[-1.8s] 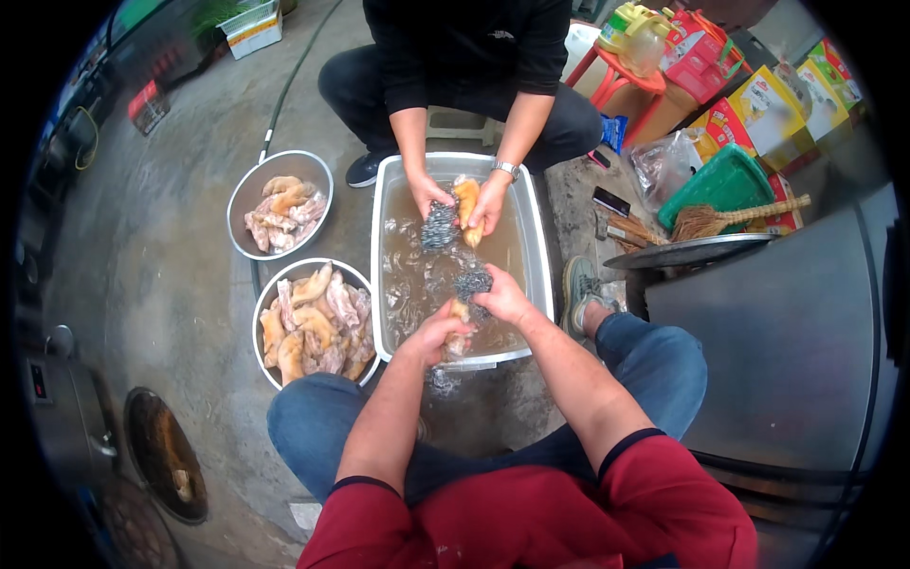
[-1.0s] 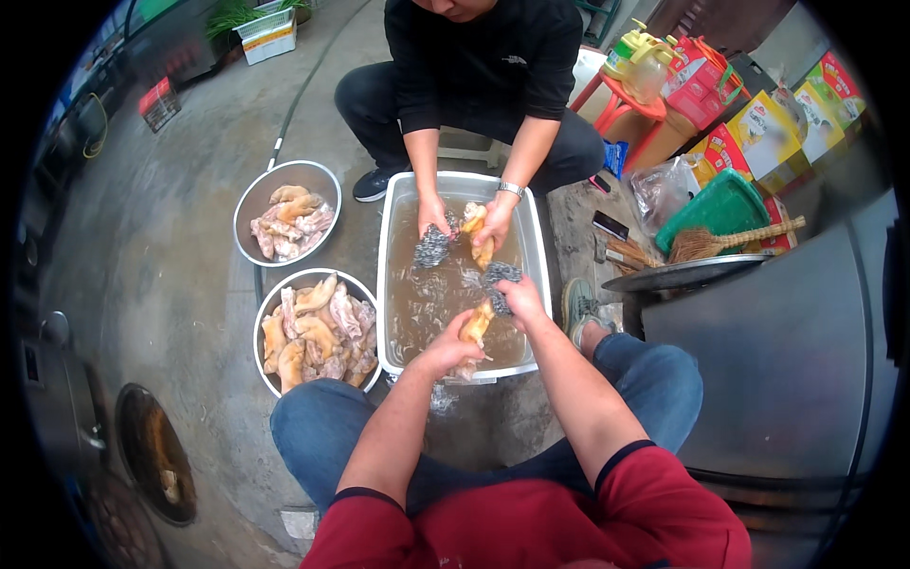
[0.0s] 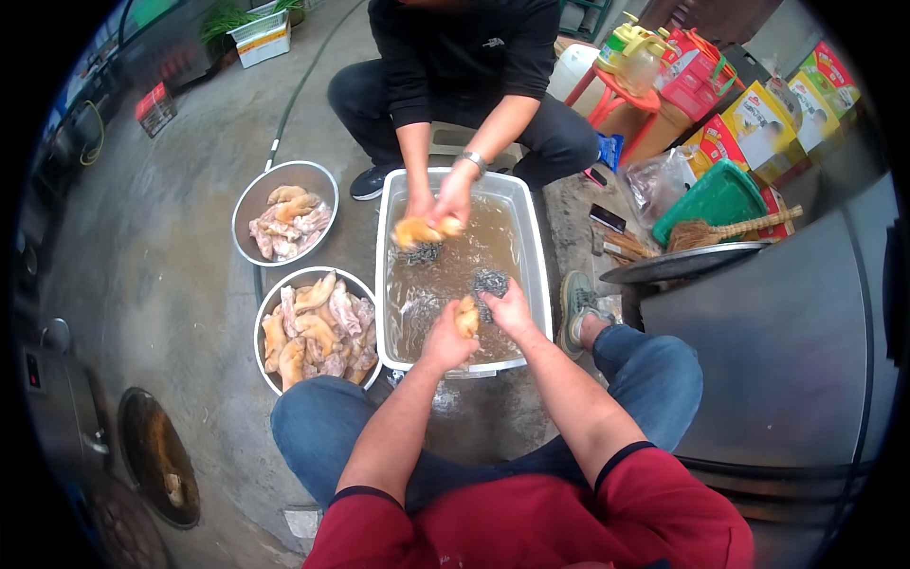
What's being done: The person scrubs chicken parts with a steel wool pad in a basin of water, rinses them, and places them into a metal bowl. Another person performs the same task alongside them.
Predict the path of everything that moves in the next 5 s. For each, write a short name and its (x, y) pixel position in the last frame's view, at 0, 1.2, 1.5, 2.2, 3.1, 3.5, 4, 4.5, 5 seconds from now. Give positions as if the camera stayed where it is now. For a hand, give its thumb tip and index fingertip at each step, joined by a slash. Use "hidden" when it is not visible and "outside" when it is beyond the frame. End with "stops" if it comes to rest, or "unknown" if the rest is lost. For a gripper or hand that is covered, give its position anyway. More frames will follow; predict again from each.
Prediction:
yellowish chicken piece: (468, 319) (452, 314) (451, 310) (450, 319) (440, 319) (439, 328) (428, 341) (440, 331) (442, 320)
steel wool pad: (489, 287) (478, 297) (476, 290) (467, 290) (479, 315) (474, 316) (462, 318) (467, 315) (494, 303)
left hand: (472, 343)/(453, 303) (457, 311)/(452, 295) (456, 318)/(451, 297) (451, 317)/(449, 300) (433, 315)/(432, 302) (442, 330)/(436, 316) (428, 340)/(421, 331) (442, 336)/(436, 320) (435, 321)/(433, 311)
right hand: (480, 294)/(491, 279) (471, 302)/(477, 281) (464, 298)/(470, 281) (458, 299)/(462, 279) (477, 310)/(471, 310) (471, 316)/(478, 307) (454, 321)/(457, 317) (461, 309)/(465, 311) (481, 301)/(488, 298)

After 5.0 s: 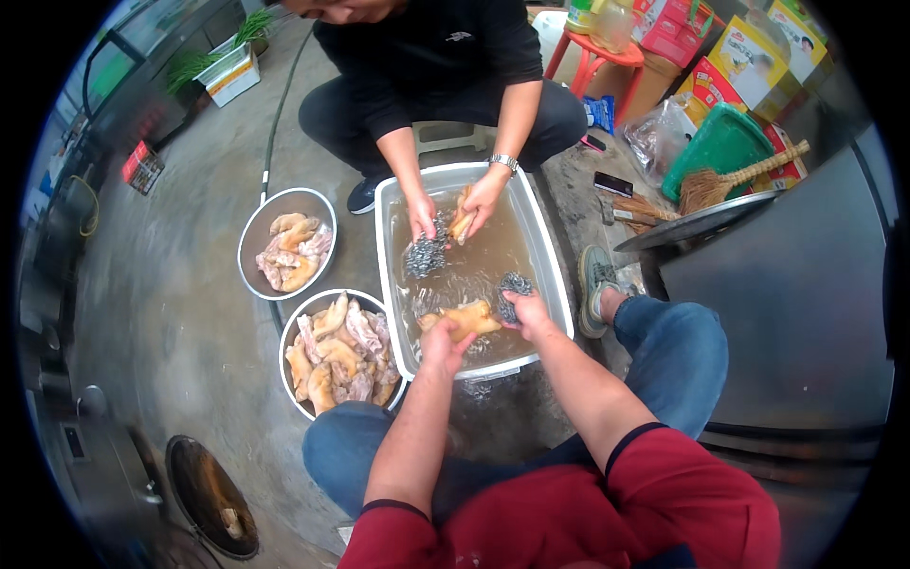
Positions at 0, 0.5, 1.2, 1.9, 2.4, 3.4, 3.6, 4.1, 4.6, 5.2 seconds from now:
steel wool pad: (513, 294) (503, 285) (499, 299) (493, 301) (499, 301) (475, 316) (484, 307) (500, 308) (499, 315) (510, 306)
left hand: (455, 323)/(452, 313) (447, 319)/(444, 312) (454, 327)/(455, 320) (470, 314)/(457, 305) (475, 310)/(469, 301) (465, 311)/(460, 306) (466, 313)/(461, 306) (470, 313)/(476, 310) (472, 315)/(481, 316) (469, 308)/(468, 300)
right hand: (500, 295)/(507, 289) (491, 292)/(495, 282) (491, 305)/(496, 298) (486, 311)/(489, 294) (498, 315)/(499, 294) (485, 323)/(483, 299) (481, 319)/(478, 298) (497, 319)/(492, 304) (500, 328)/(491, 302) (503, 312)/(498, 296)

